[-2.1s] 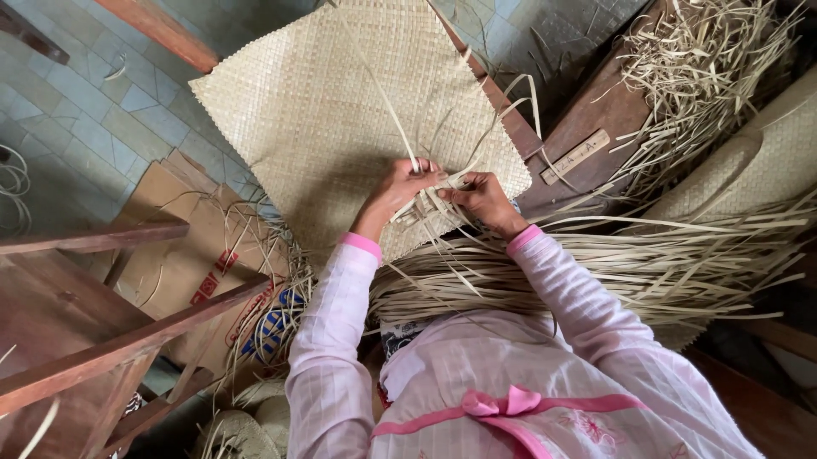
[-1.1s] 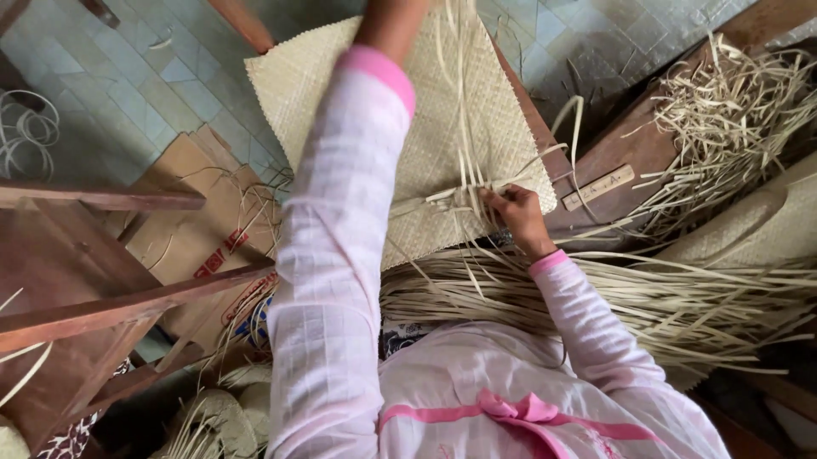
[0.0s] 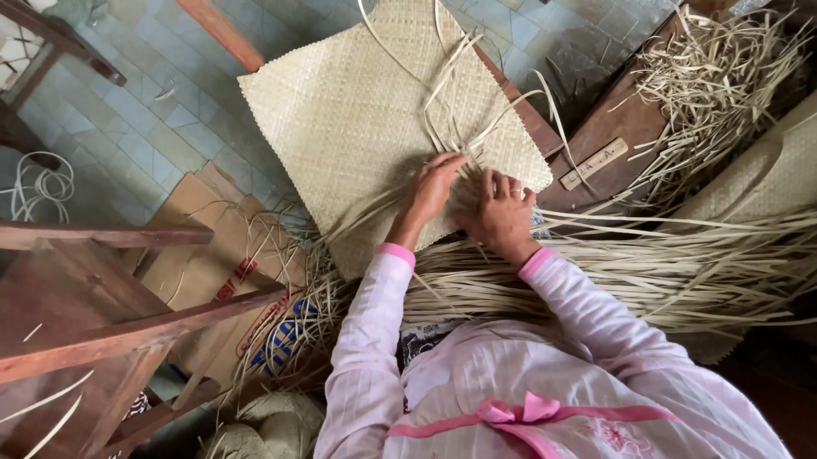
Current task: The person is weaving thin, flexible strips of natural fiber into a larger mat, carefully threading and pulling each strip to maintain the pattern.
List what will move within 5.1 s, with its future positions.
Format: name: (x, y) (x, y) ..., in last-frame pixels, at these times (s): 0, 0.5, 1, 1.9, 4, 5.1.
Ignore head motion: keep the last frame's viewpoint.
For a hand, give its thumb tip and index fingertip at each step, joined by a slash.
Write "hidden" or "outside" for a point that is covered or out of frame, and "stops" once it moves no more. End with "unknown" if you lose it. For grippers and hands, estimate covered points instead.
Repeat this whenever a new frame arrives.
long pale fiber strip: hidden hidden hidden hidden (602, 202) (518, 273)
left hand: (458, 172)/(468, 159) (451, 180)/(478, 163) (461, 159)/(462, 151) (488, 248)/(484, 244) (292, 329)/(278, 301) (324, 204)/(332, 197)
right hand: (454, 217)/(487, 171) (580, 210)/(585, 207) unknown

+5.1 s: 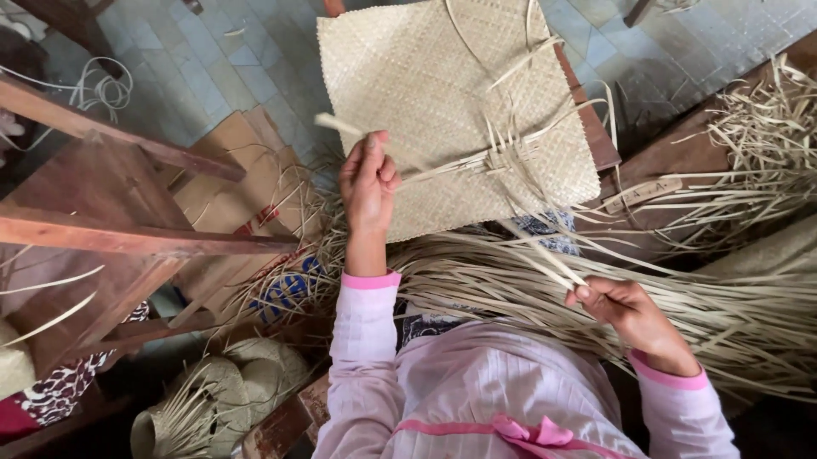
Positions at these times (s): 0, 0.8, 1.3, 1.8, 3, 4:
long pale fiber strip: (549, 259) (480, 214) (669, 220) (581, 194) (580, 214) (561, 203)
left hand: (374, 142)/(383, 137) (498, 220)/(518, 215) (584, 268)/(535, 268) (471, 251)/(476, 253) (413, 237)/(415, 242) (469, 247)/(462, 253)
right hand: (582, 293)/(569, 309) (571, 244)/(555, 241) outside/(810, 133) (734, 200)/outside outside (535, 254)/(534, 246)

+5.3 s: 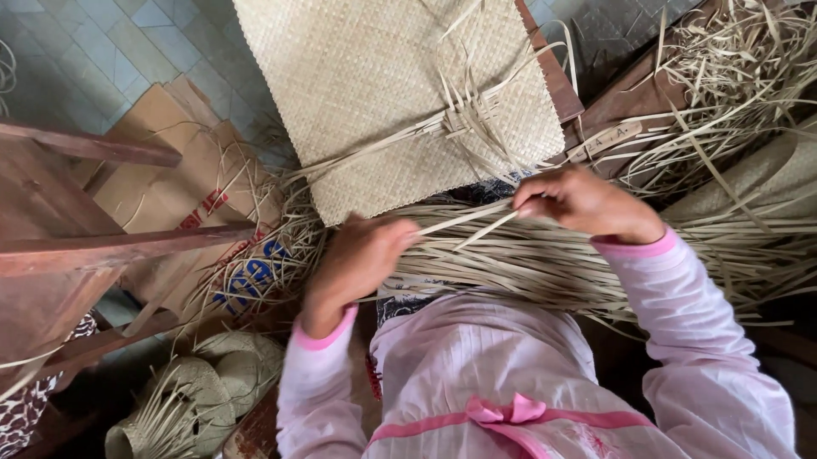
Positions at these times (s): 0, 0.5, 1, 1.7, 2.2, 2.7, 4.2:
long pale fiber strip: (466, 217) (326, 193) (479, 192) (490, 194) (476, 212) (473, 196) (464, 160)
left hand: (406, 233)/(406, 243) (233, 248)/(232, 207) (470, 200)/(467, 211) (462, 209)/(483, 191) (354, 200)/(364, 195) (454, 195)/(455, 190) (444, 167)/(453, 171)
right hand: (526, 216)/(516, 215) (545, 189)/(533, 187) (490, 202)/(478, 187) (498, 200)/(496, 197) (542, 217)/(532, 221) (499, 206)/(486, 197) (480, 147)/(462, 157)

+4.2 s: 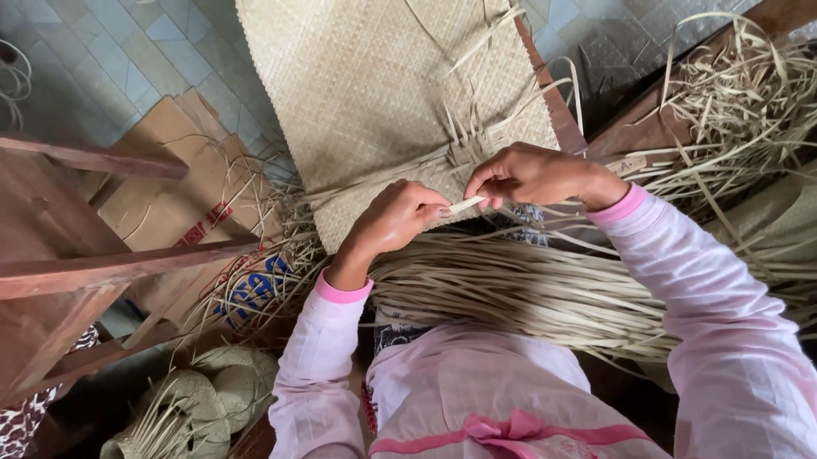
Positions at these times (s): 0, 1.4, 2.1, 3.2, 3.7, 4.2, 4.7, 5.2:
square woven mat: (398, 99) (398, 99) (398, 99) (398, 99) (404, 107) (405, 107) (404, 83) (404, 83)
long pale fiber strip: (465, 204) (453, 93) (477, 110) (500, 148) (522, 113) (517, 124) (478, 114) (474, 119)
left hand: (445, 210)/(454, 213) (254, 74)/(227, 69) (458, 120)/(468, 119) (403, 113)/(392, 85) (306, 118)/(275, 113) (302, 126)/(301, 137) (461, 118)/(463, 126) (449, 131)/(455, 129)
right hand: (481, 194)/(463, 201) (509, 95)/(500, 94) (495, 110)/(489, 108) (528, 137)/(525, 134) (558, 125)/(555, 121) (552, 135)/(550, 132) (492, 105)/(491, 107) (498, 112)/(494, 109)

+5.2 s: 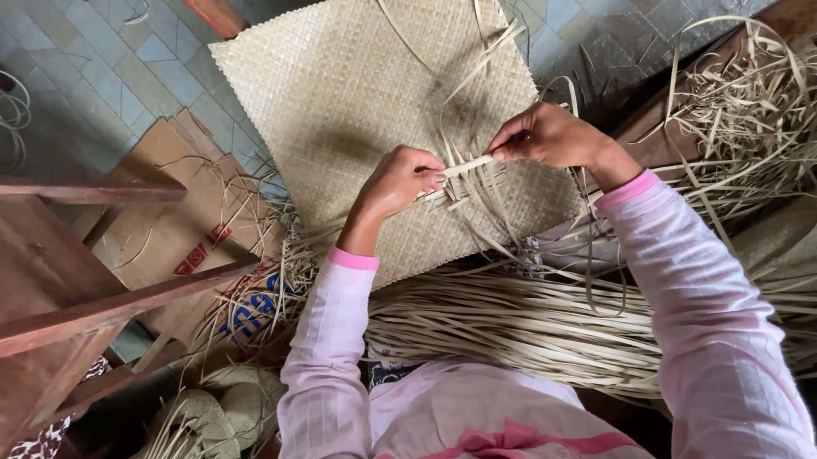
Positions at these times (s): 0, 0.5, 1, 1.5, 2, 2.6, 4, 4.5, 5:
right hand: (492, 161)/(487, 156) (495, 155)/(495, 149) (502, 164)/(503, 158) (504, 158)/(499, 156) (506, 148)/(501, 147) (506, 145)/(502, 147) (459, 164)/(453, 168) (464, 176)/(459, 172) (473, 180)/(467, 175)

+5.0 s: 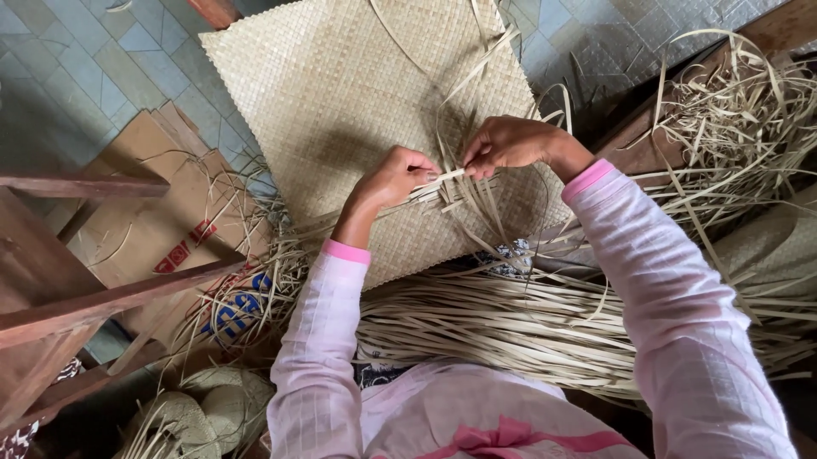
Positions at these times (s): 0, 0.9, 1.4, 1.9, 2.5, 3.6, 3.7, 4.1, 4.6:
right hand: (468, 180)/(462, 175) (464, 165)/(459, 161) (441, 159)/(449, 170) (443, 166)/(442, 156) (458, 173)/(458, 166) (457, 180)/(456, 175) (456, 179)/(457, 176) (461, 191)/(456, 188) (464, 197)/(456, 190)

